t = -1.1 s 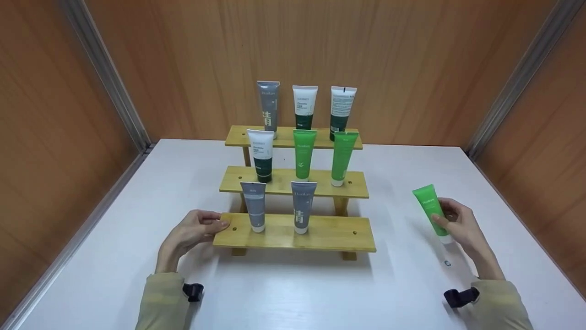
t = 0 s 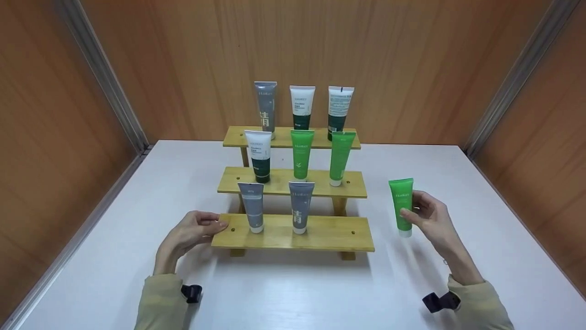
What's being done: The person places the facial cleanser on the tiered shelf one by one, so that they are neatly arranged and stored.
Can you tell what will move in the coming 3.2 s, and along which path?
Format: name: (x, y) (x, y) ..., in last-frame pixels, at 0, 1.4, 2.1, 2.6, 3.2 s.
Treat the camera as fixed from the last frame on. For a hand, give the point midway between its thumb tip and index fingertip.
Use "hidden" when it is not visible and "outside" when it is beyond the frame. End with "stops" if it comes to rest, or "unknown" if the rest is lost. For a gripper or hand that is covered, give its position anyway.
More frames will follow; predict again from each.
green facial cleanser tube: (403, 206) (374, 207) (352, 208) (344, 209) (344, 209)
right hand: (397, 202) (369, 203) (348, 204) (338, 204) (338, 205)

